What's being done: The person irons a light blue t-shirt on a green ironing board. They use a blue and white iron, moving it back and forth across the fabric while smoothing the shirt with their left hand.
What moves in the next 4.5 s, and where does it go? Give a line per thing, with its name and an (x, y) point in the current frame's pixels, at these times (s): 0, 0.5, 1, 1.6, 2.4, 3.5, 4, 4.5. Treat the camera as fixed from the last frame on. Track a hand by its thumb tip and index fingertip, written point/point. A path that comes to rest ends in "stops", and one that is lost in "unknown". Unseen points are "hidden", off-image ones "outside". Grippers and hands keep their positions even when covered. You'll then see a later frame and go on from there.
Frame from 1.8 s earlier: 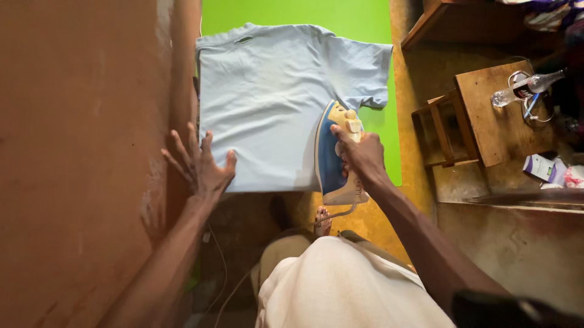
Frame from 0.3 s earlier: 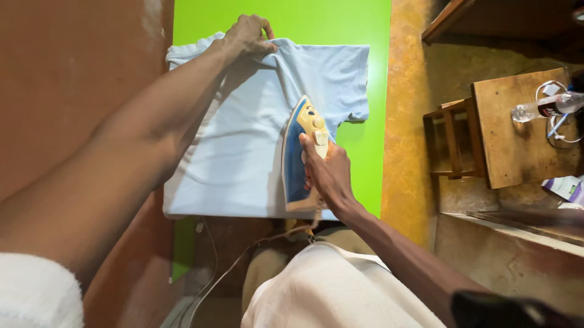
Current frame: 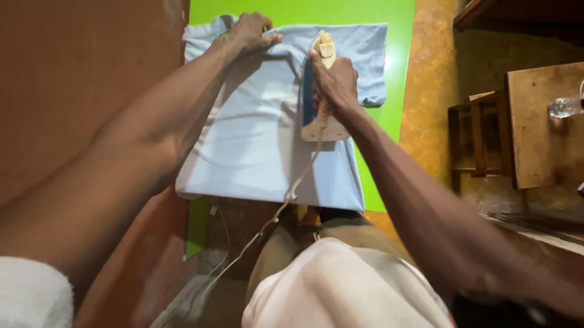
blue and white iron: (322, 87) (359, 78) (298, 172) (290, 160) (290, 151) (267, 172) (250, 203) (250, 202)
light blue t-shirt: (272, 117) (276, 115) (260, 123) (252, 91) (260, 88) (234, 124) (203, 153) (181, 194)
left hand: (282, 40)/(272, 32) (270, 39)/(258, 34) (293, 26)/(288, 11) (299, 36)/(305, 24) (300, 52)/(308, 25) (217, 169)/(205, 145) (208, 219)/(196, 202) (232, 215)/(234, 205)
right hand: (311, 52)/(317, 78) (354, 42)/(362, 58) (295, 152)/(301, 174) (283, 134)/(290, 158) (287, 130)/(293, 155) (245, 144)/(266, 164) (217, 178)/(243, 192) (220, 181)/(245, 193)

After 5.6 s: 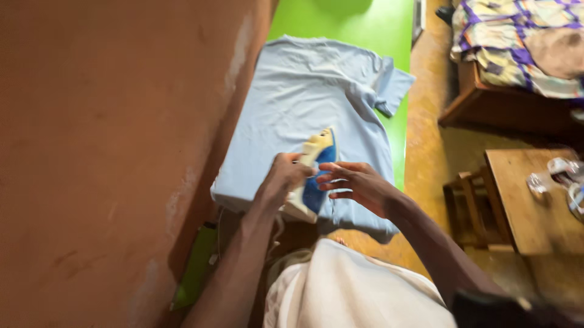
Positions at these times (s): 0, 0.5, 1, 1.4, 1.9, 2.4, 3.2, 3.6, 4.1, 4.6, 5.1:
blue and white iron: (312, 173) (220, 131) (240, 144) (250, 156) (262, 136) (298, 178) (266, 190) (298, 184) (346, 207) (379, 193) (377, 178)
light blue t-shirt: (312, 124) (312, 124) (312, 124) (303, 118) (295, 114) (288, 127) (301, 132) (310, 134) (321, 120) (313, 111) (303, 100)
left hand: (312, 169)/(313, 163) (220, 137)/(213, 142) (257, 163)/(244, 162) (263, 164)/(252, 162) (273, 161)/(265, 155) (290, 176)/(295, 183) (245, 204)/(227, 186) (257, 204)/(239, 182) (301, 165)/(296, 146) (354, 162)/(356, 143) (373, 120)/(372, 106)
right hand: (334, 168)/(323, 175) (361, 180)/(355, 186) (340, 200)/(343, 197) (353, 199)/(351, 193) (327, 190)/(329, 184) (292, 183)/(292, 184) (249, 177)/(269, 180) (282, 166)/(298, 175) (339, 180)/(346, 198) (387, 176)/(382, 191) (379, 165)/(378, 180)

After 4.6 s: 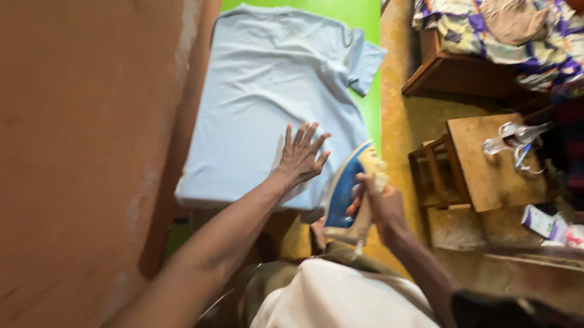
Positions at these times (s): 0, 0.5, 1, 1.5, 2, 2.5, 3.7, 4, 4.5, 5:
blue and white iron: (353, 194) (351, 179) (298, 200) (247, 165) (223, 140) (219, 150) (279, 226) (343, 228) (358, 230) (331, 222)
light blue t-shirt: (278, 105) (268, 90) (267, 127) (257, 134) (241, 142) (239, 142) (258, 139) (249, 138) (283, 117) (298, 112)
left hand: (326, 158)/(327, 136) (344, 109)/(342, 92) (250, 236)/(235, 214) (243, 237)/(231, 217) (217, 218)/(214, 215) (227, 228)/(217, 227) (244, 233)/(236, 231) (245, 228)/(237, 222) (277, 167)/(266, 139) (278, 130)/(276, 95)
right hand: (360, 176)/(356, 192) (351, 165)/(352, 180) (278, 185)/(297, 194) (224, 147)/(248, 159) (199, 122)/(218, 133) (195, 130)/(221, 141) (262, 214)/(285, 225) (346, 195)/(352, 212) (369, 210)/(369, 211) (333, 211)/(334, 225)

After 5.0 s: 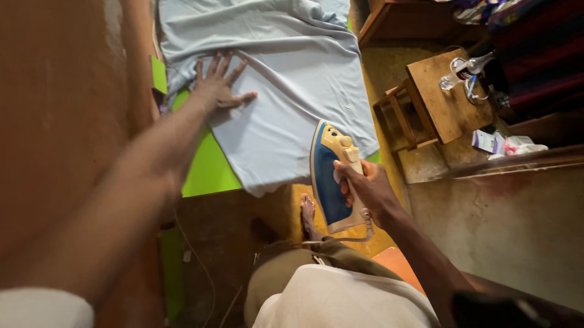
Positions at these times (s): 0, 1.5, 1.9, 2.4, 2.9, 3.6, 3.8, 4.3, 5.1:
blue and white iron: (336, 175) (242, 175) (276, 209) (249, 170) (219, 203) (269, 187) (299, 161) (238, 183) (334, 148)
light blue t-shirt: (274, 73) (266, 84) (261, 80) (249, 80) stops
left hand: (255, 97)/(245, 60) (204, 111)/(209, 87) (198, 95)/(206, 75) (162, 164)/(132, 157) (170, 216)/(145, 213) (195, 222)/(180, 202) (192, 210)/(165, 190) (183, 173)/(159, 160) (234, 144)/(209, 117)
right hand: (336, 164)/(339, 177) (221, 147)/(241, 170) (267, 197)/(288, 207) (227, 155)/(256, 161) (191, 198)/(224, 196) (251, 188)/(270, 183) (280, 154)/(290, 158) (220, 175)/(250, 173) (343, 113)/(339, 128)

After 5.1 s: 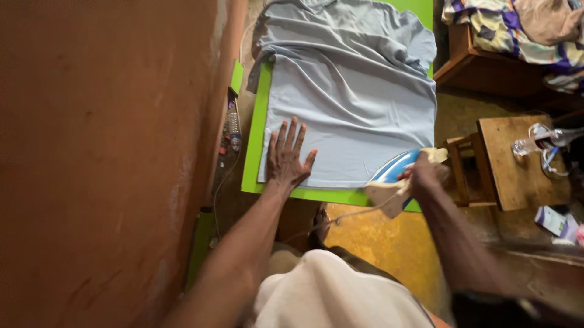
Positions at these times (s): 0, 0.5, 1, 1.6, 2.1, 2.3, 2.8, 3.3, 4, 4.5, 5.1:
blue and white iron: (401, 180) (421, 203) (363, 176) (354, 187) (379, 201) (405, 182) (359, 184) (379, 196) (364, 214) (384, 163) (433, 225)
light blue t-shirt: (347, 91) (352, 92) (339, 97) (332, 94) (331, 101) stops
left hand: (315, 149)/(302, 120) (315, 161)/(303, 125) (289, 136)/(297, 112) (279, 144)/(281, 119) (285, 137)/(284, 113) (281, 140)/(304, 124) (301, 153)/(300, 130) (296, 162)/(306, 139) (303, 224)/(310, 187) (291, 203)/(309, 173) (295, 212)/(315, 194)
right hand: (420, 151)/(413, 163) (438, 169)/(432, 185) (356, 168)/(360, 175) (353, 176)/(369, 193) (384, 182)/(389, 197) (421, 154)/(417, 168) (357, 161)/(363, 183) (382, 174)/(385, 193) (349, 202)/(368, 211) (377, 132)/(381, 151) (429, 205)/(433, 225)

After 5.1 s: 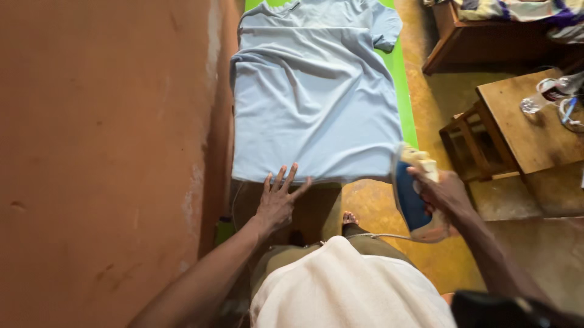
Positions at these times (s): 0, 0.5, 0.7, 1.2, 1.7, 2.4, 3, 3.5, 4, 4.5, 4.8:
blue and white iron: (417, 193) (344, 166) (355, 159) (356, 176) (362, 153) (382, 178) (360, 164) (338, 159) (335, 161) (336, 146) (326, 170)
light blue t-shirt: (315, 87) (315, 87) (315, 87) (315, 87) (297, 114) (306, 97) (304, 89) (291, 131) (299, 124) (307, 105) (307, 105)
left hand: (290, 209)/(305, 188) (271, 164)/(262, 141) (268, 172)/(256, 151) (282, 190)/(263, 178) (299, 205)/(286, 190) (289, 171)/(285, 166) (267, 174)/(255, 165) (275, 140)/(266, 122) (276, 133)/(268, 116) (279, 123)/(274, 106) (283, 119)/(278, 101)
right hand: (409, 175)/(418, 193) (330, 155)/(347, 163) (335, 143)/(352, 159) (339, 155)/(356, 168) (351, 123)/(363, 143) (382, 153)/(394, 174) (348, 147)/(364, 160) (322, 140)/(342, 156) (321, 155)/(336, 157) (317, 131)/(335, 143) (321, 162)/(331, 161)

